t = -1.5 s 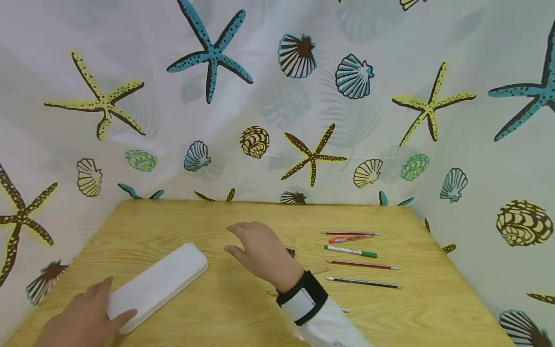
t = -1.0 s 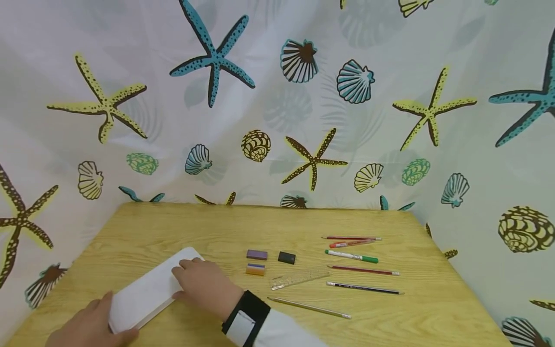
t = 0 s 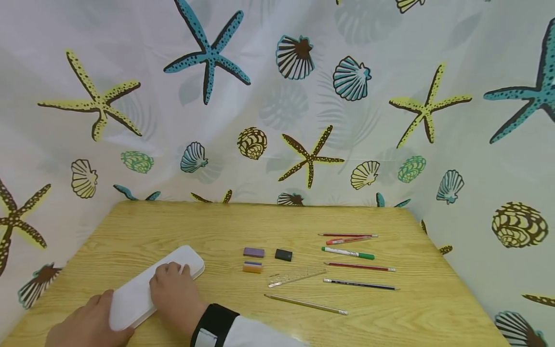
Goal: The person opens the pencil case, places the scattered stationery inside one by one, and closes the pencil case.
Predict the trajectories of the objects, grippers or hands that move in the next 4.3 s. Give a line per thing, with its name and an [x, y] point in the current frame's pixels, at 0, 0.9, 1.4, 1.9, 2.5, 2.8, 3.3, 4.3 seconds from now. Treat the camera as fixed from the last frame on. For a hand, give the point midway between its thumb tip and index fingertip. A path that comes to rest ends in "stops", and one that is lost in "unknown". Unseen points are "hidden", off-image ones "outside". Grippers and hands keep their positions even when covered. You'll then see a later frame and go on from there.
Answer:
left hand: [131, 311] [132, 312] [133, 312] [133, 313] [132, 311] [132, 311] [131, 311] [123, 293]
right hand: [168, 279] [161, 282] [159, 282] [157, 283] [171, 265] [181, 261] [190, 247] [198, 244]

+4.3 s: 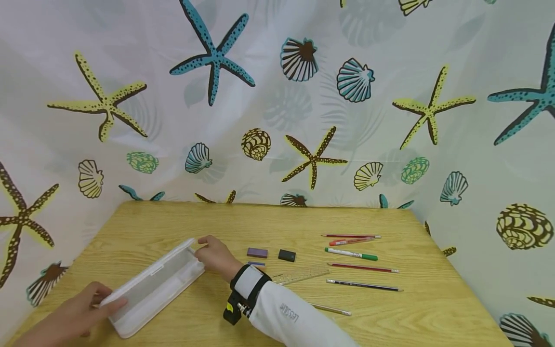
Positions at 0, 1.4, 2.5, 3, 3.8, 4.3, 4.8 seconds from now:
white hinged pencil case: [156, 287] [147, 276] [146, 279] [151, 270] [168, 250] [201, 229] [232, 221]
left hand: [128, 292] [105, 274] [122, 311] [122, 301] [135, 262] [170, 240] [202, 231]
right hand: [202, 244] [203, 244] [206, 250] [207, 248] [216, 250] [243, 232] [270, 226]

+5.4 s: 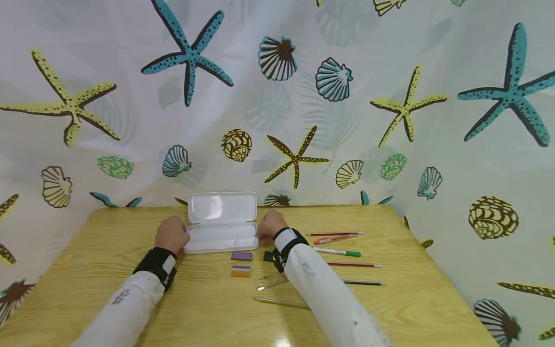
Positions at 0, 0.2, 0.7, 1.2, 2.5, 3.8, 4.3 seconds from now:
orange and blue striped eraser: [240, 271] [240, 271] [240, 271] [240, 271] [236, 270] [243, 230] [248, 224]
right hand: [261, 231] [262, 232] [263, 227] [241, 235] [240, 266] [242, 228] [247, 220]

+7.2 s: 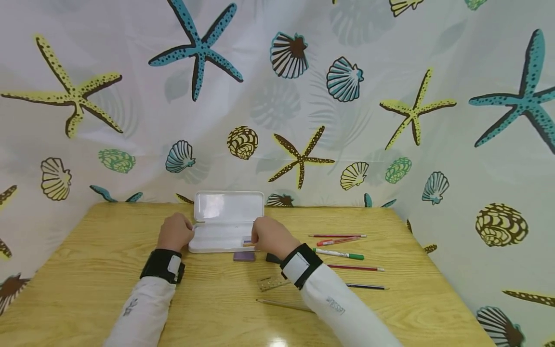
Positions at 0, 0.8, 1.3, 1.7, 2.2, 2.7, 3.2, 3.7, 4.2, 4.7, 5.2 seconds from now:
black eraser: [273, 258] [273, 257] [271, 257] [270, 256] [267, 254] [260, 249] [249, 236] [233, 229] [226, 234] [223, 241] [224, 242]
right hand: [258, 243] [271, 252] [272, 252] [273, 252] [270, 251] [263, 246] [251, 238] [237, 230] [230, 233] [228, 237] [229, 238]

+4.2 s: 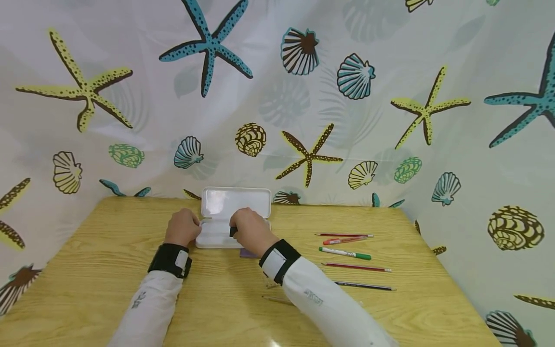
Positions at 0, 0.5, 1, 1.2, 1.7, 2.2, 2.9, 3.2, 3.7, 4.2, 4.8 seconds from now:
right hand: [237, 230] [234, 234] [236, 235] [236, 236] [235, 234] [244, 242] [249, 248] [249, 251] stops

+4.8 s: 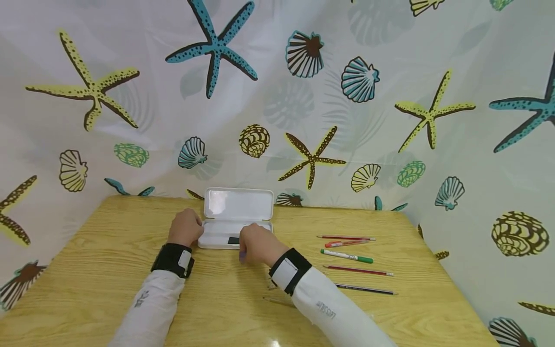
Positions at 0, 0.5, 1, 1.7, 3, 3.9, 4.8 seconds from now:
purple eraser: [243, 255] [246, 226] [237, 231] [231, 239] [236, 240] stops
right hand: [247, 253] [249, 226] [241, 229] [236, 237] [240, 224] [259, 245] [290, 295]

